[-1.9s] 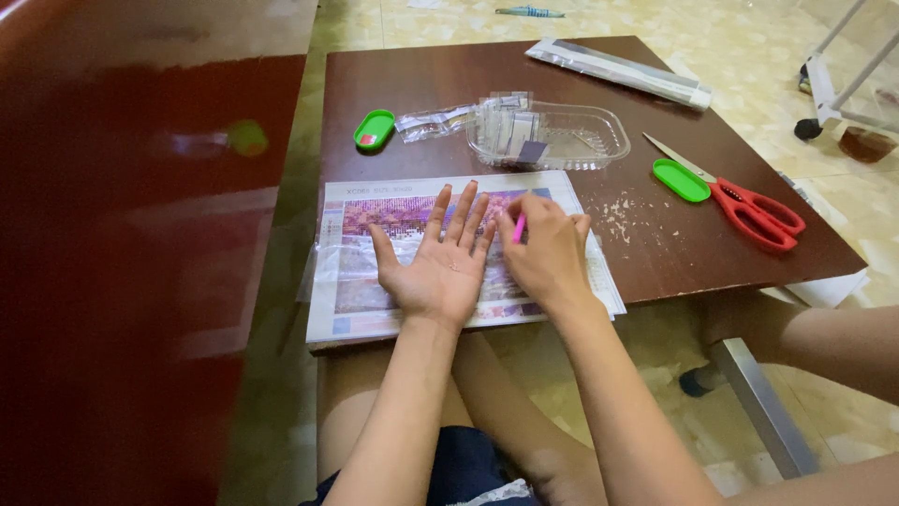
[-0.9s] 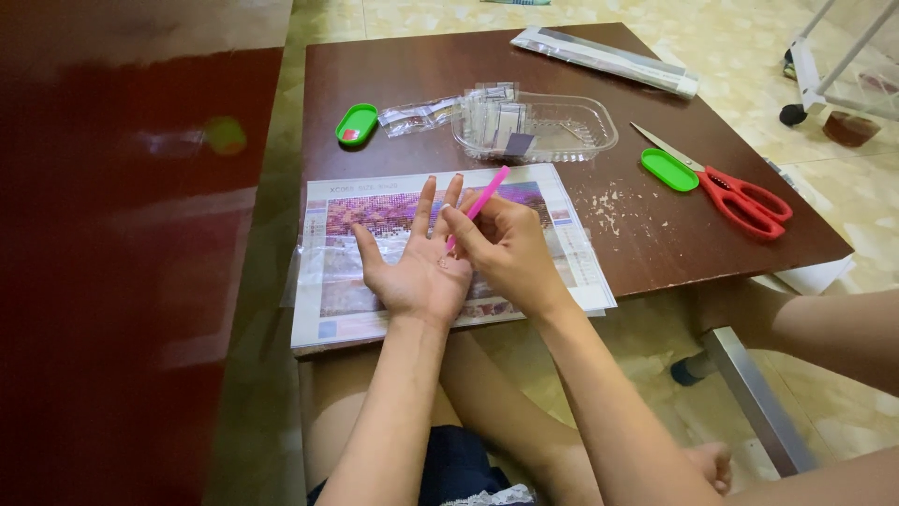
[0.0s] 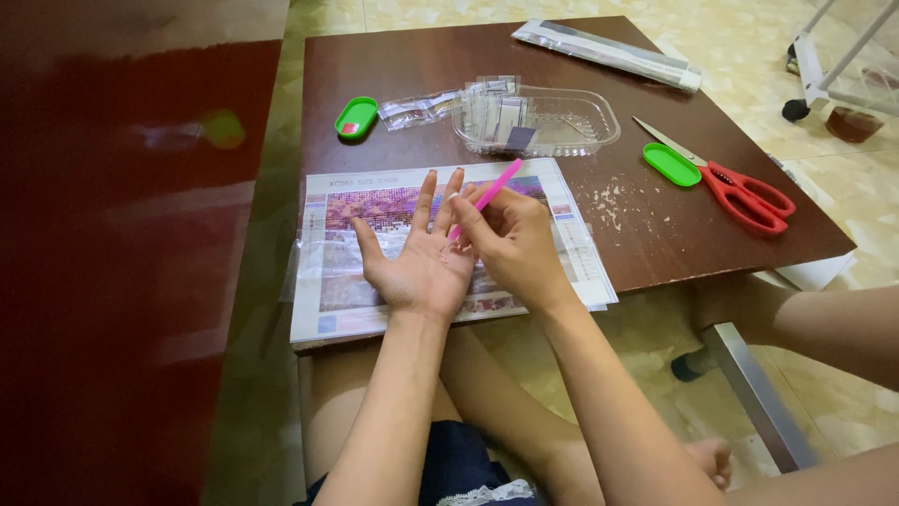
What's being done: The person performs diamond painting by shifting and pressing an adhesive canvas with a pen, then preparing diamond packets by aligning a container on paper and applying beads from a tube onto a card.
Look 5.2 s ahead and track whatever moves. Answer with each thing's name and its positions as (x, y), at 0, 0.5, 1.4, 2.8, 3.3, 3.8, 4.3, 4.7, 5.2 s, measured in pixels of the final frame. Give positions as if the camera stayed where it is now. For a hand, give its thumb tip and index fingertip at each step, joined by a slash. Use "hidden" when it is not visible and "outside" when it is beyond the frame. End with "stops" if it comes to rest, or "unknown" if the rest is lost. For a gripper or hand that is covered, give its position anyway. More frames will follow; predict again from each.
pink diamond painting pen: (483, 201) (565, 171) (546, 177) (540, 180) (544, 176) (546, 175) (529, 215) (524, 214) (525, 164)
right hand: (449, 198)/(449, 224) (542, 161)/(536, 183) (527, 169)/(527, 190) (519, 173)/(523, 194) (522, 170)/(523, 190) (524, 164)/(520, 175) (511, 205)/(511, 206) (516, 207)/(516, 214) (497, 148)/(475, 158)

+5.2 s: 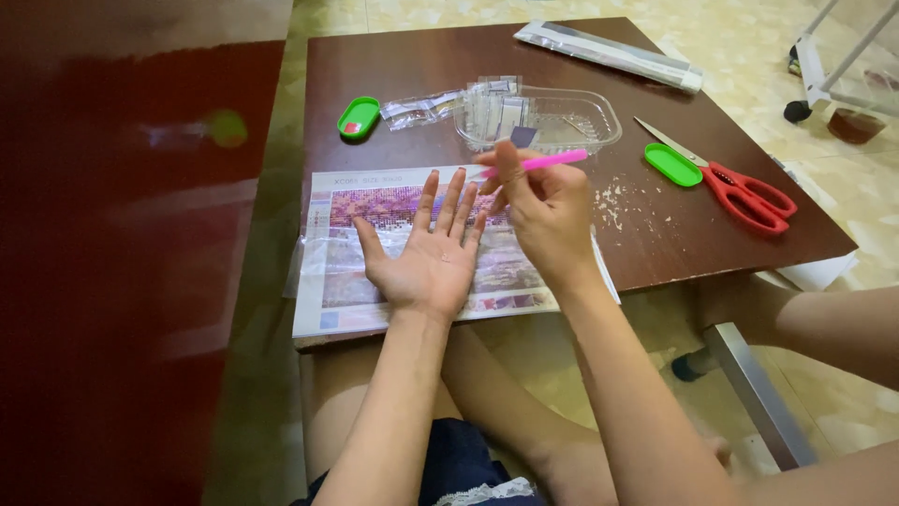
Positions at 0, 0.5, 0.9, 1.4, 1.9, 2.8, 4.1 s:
pink diamond painting pen: (528, 164) (488, 200) (480, 204) (473, 207) (515, 184) (561, 169) (563, 165)
right hand: (501, 148)/(479, 158) (449, 204)/(451, 229) (443, 215)/(450, 237) (441, 220)/(450, 241) (480, 182)/(477, 206) (534, 167)/(531, 187) (530, 149)/(517, 165)

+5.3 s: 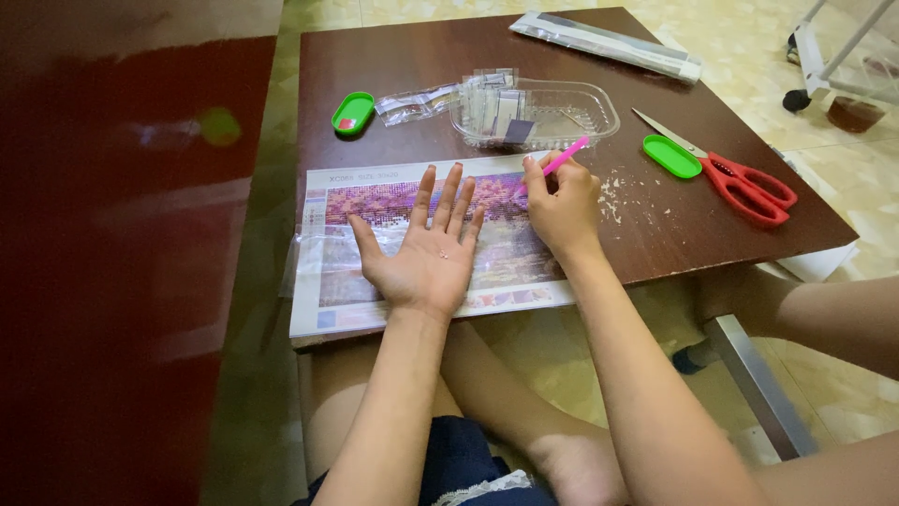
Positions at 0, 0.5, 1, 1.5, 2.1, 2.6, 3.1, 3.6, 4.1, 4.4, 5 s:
pink diamond painting pen: (552, 166) (550, 167) (563, 150) (545, 199) (523, 218) stops
right hand: (526, 159)/(525, 184) (525, 160)/(524, 185) (539, 128)/(525, 148) (537, 207)/(528, 196) (539, 225)/(515, 218) (534, 220)/(515, 210) stops

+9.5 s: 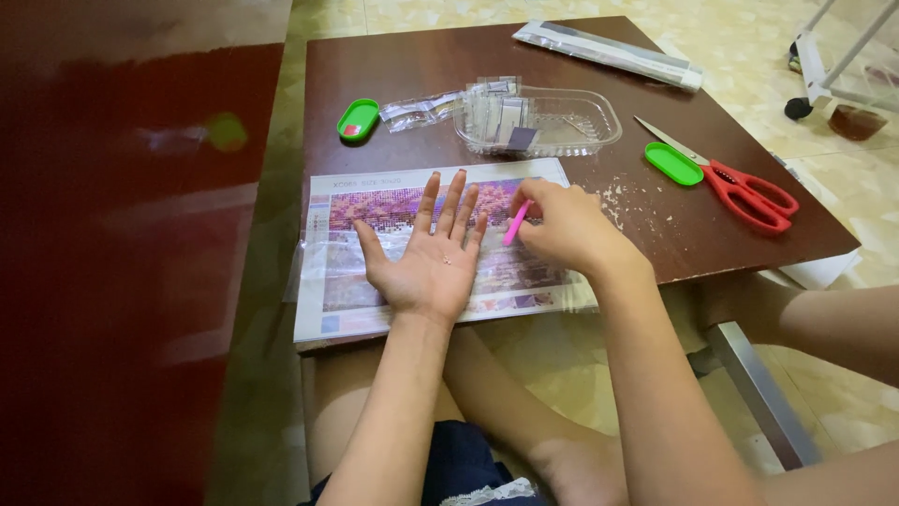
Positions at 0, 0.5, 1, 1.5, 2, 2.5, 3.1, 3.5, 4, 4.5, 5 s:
pink diamond painting pen: (517, 221) (531, 166) (484, 191) (473, 200) (477, 196) (583, 154) (569, 174) (570, 173) (570, 174) (577, 172) (596, 168)
right hand: (529, 227)/(519, 219) (516, 164)/(504, 156) (450, 204)/(457, 226) (447, 214)/(456, 236) (450, 210)/(457, 233) (549, 144)/(542, 170) (547, 167)/(540, 190) (549, 166)/(541, 191) (550, 167)/(541, 193) (553, 167)/(544, 189) (574, 159)/(557, 183)

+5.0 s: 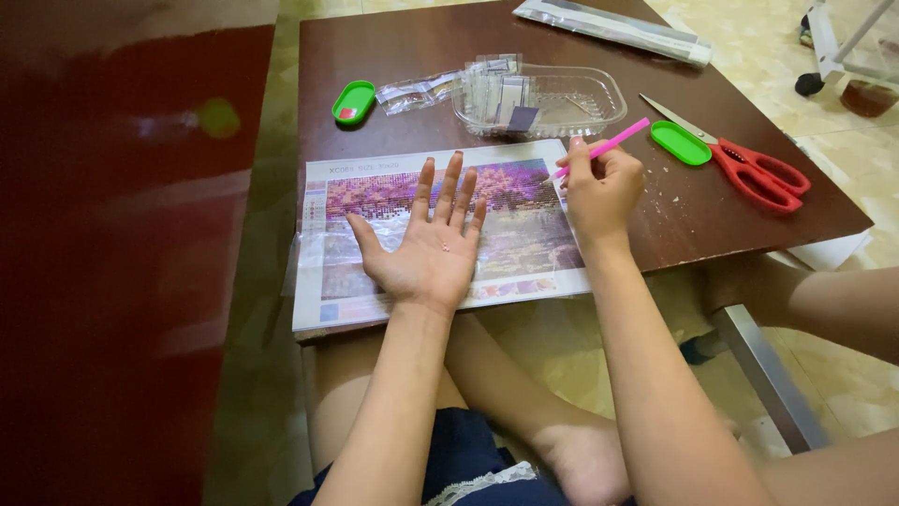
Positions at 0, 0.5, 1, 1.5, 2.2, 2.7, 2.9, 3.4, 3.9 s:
pink diamond painting pen: (600, 150) (610, 150) (612, 148) (617, 146) (548, 138) (526, 148) (524, 149) (517, 150) (511, 154)
right hand: (577, 142)/(560, 166) (592, 137)/(571, 160) (593, 137)/(572, 160) (599, 131)/(579, 157) (522, 128)/(511, 156) (503, 143)/(499, 168) (500, 146)/(497, 171) (490, 150)/(496, 173) (483, 151)/(492, 173)

